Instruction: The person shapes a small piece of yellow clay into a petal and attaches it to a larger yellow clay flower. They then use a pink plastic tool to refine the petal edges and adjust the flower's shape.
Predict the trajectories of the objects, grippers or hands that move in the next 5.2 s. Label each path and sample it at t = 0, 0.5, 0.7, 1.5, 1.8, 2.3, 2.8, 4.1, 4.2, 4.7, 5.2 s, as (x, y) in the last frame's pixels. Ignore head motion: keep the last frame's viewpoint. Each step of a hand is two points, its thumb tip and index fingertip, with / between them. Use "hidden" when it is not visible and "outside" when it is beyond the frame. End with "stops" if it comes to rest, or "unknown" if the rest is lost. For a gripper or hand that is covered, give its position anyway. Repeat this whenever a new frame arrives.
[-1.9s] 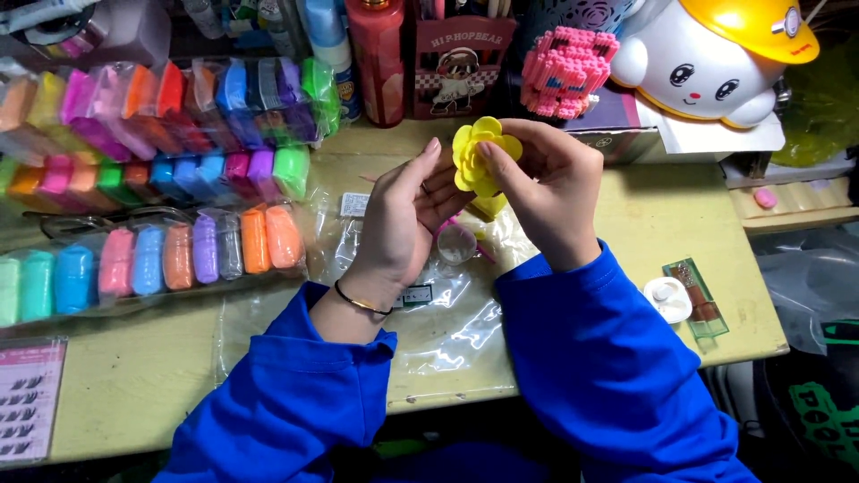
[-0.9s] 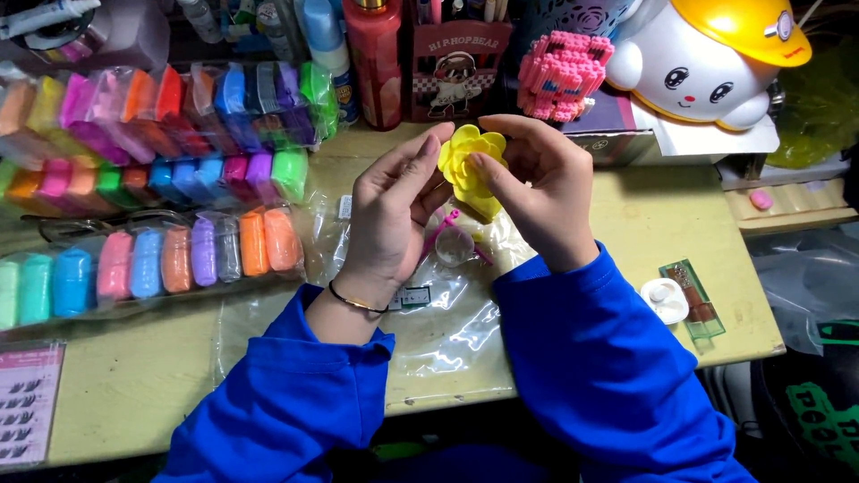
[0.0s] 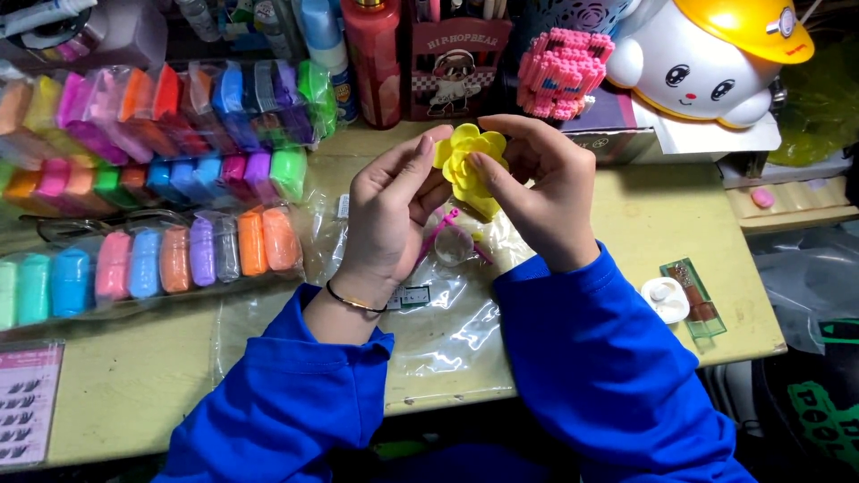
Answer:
yellow clay flower: (470, 160) (468, 159) (468, 159) (474, 158) (474, 158) (472, 157) (473, 156) (508, 200) (509, 218) (494, 242) (509, 243)
left hand: (426, 141)/(440, 128) (418, 135)/(443, 126) (421, 137)/(444, 125) (439, 149)/(454, 128) (449, 157)/(455, 131) (441, 154)/(448, 130) (453, 156)/(453, 128) (480, 221)/(497, 184) (476, 241)/(495, 188) (455, 243)/(482, 191) (453, 240)/(481, 201)
right hand: (472, 153)/(483, 116) (474, 154)/(483, 115) (474, 155)/(483, 117) (476, 152)/(483, 116) (476, 152)/(485, 115) (483, 142)/(483, 125) (480, 144)/(486, 128) (520, 193)/(515, 166) (522, 205)/(520, 188) (535, 244)/(520, 232) (545, 246)/(538, 242)

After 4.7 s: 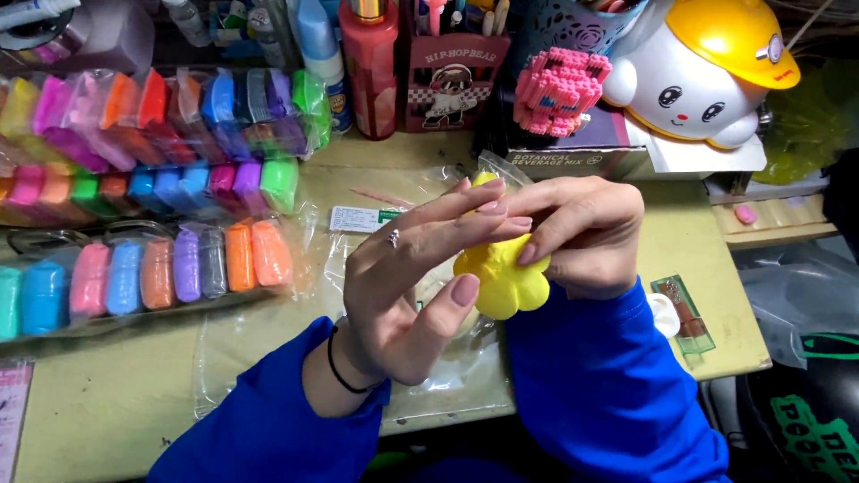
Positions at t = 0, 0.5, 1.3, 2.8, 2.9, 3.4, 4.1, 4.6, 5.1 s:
yellow clay flower: (503, 272) (519, 274) (521, 264) (492, 187) (488, 190) (481, 190) (478, 184) (478, 190) (482, 200)
left hand: (465, 276)/(495, 224) (463, 272)/(494, 234) (458, 264)/(487, 219) (483, 206)/(466, 151) (473, 192)/(463, 152) (448, 177)/(454, 153) (449, 184)/(447, 152) (457, 190)/(449, 152) (469, 204)/(458, 169)
right hand: (543, 273)/(526, 259) (554, 276)/(546, 271) (554, 262)/(550, 260) (495, 183)/(502, 153) (487, 183)/(494, 157) (484, 193)/(489, 161) (491, 190)/(489, 167) (496, 193)/(491, 168) (500, 203)/(492, 178)

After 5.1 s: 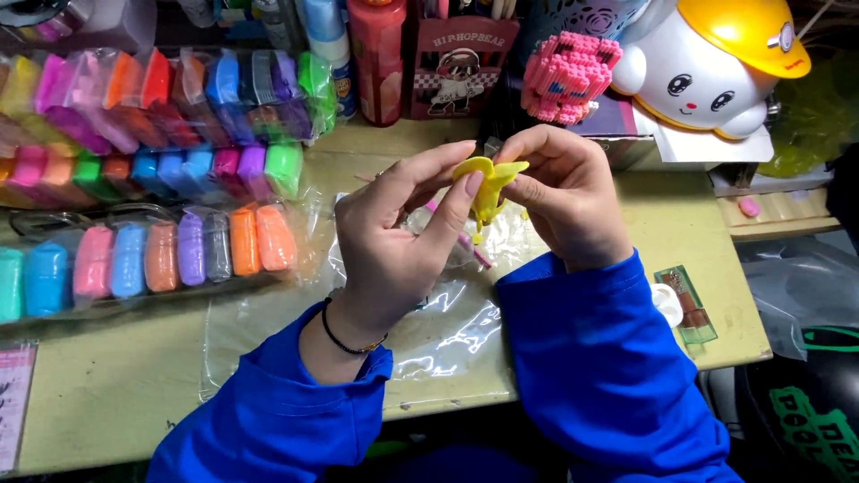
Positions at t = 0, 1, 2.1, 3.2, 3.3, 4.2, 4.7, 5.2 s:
yellow clay flower: (489, 181) (505, 203) (503, 205) (497, 183) (494, 178) (490, 177) (501, 179) (471, 201)
left hand: (476, 183)/(465, 148) (495, 206)/(479, 166) (491, 206)/(480, 161) (475, 187)/(474, 155) (473, 181)/(468, 142) (464, 188)/(479, 140) (446, 167)/(440, 166) (459, 173)/(472, 187)
right hand: (506, 184)/(498, 160) (531, 200)/(512, 181) (533, 202)/(513, 181) (513, 182)/(510, 158) (512, 175)/(509, 150) (504, 175)/(517, 150) (515, 164)/(525, 161) (476, 184)/(480, 183)

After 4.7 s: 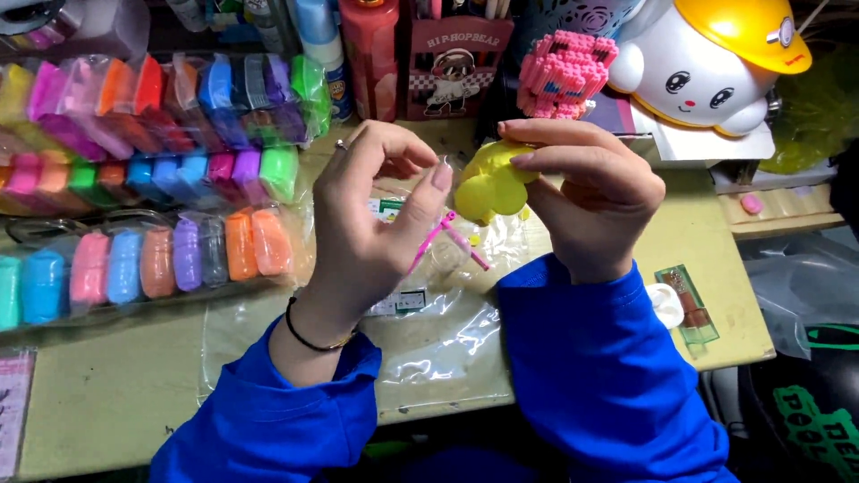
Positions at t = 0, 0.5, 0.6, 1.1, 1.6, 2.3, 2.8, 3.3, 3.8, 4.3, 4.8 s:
yellow clay flower: (495, 181) (466, 204) (466, 195) (421, 144) (433, 151) (418, 149) (428, 154) (429, 153) (430, 154) (437, 159) (438, 161)
pink plastic sculpting tool: (455, 239) (455, 239) (455, 239) (458, 217) (456, 210) (627, 131) (534, 171) (525, 174) stops
left hand: (438, 171)/(432, 169) (453, 176)/(468, 189) (451, 174)/(464, 178) (398, 136)/(411, 129) (403, 152)/(422, 135) (388, 137)/(399, 122) (397, 143)/(404, 130) (399, 144)/(406, 130) (400, 143)/(403, 131) (415, 150)/(414, 133) (415, 150)/(418, 134)
right hand: (509, 166)/(519, 163) (470, 187)/(473, 186) (478, 176)/(475, 168) (464, 227)/(466, 224) (460, 227)/(484, 228) (620, 191)/(625, 104) (535, 158)/(556, 176) (525, 160)/(545, 179) stops

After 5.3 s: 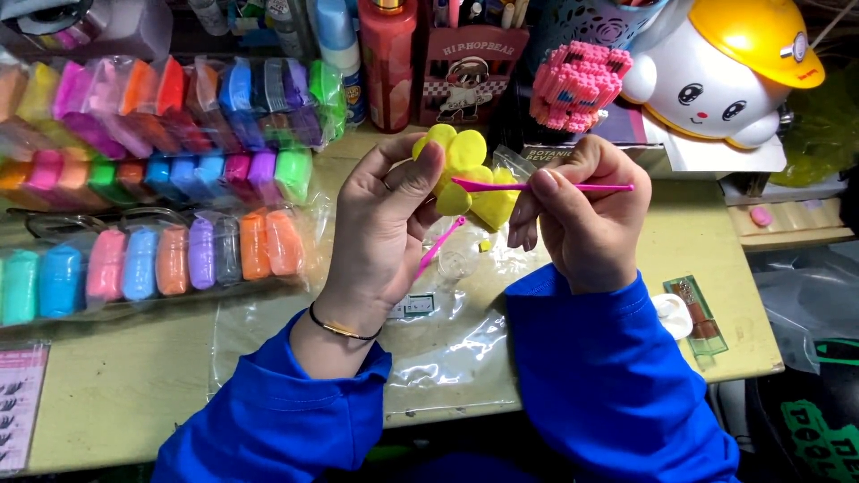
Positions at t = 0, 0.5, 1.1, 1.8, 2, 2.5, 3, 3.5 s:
yellow clay flower: (452, 168) (448, 162) (450, 164) (452, 168) (453, 170) (456, 179) stops
pink plastic sculpting tool: (542, 186) (543, 190) (545, 190) (548, 195) (549, 195) (549, 202) stops
left hand: (432, 156)/(430, 139) (430, 154)/(421, 136) (436, 158)/(425, 138) (450, 163)/(436, 142) (454, 165)/(436, 142) (463, 174)/(446, 149) (466, 176)/(449, 153) (468, 178)/(450, 156)
right hand: (538, 173)/(561, 194) (536, 175)/(560, 199) (535, 177)/(561, 199) (536, 182)/(563, 203) (538, 182)/(565, 203) (539, 190)/(569, 208) stops

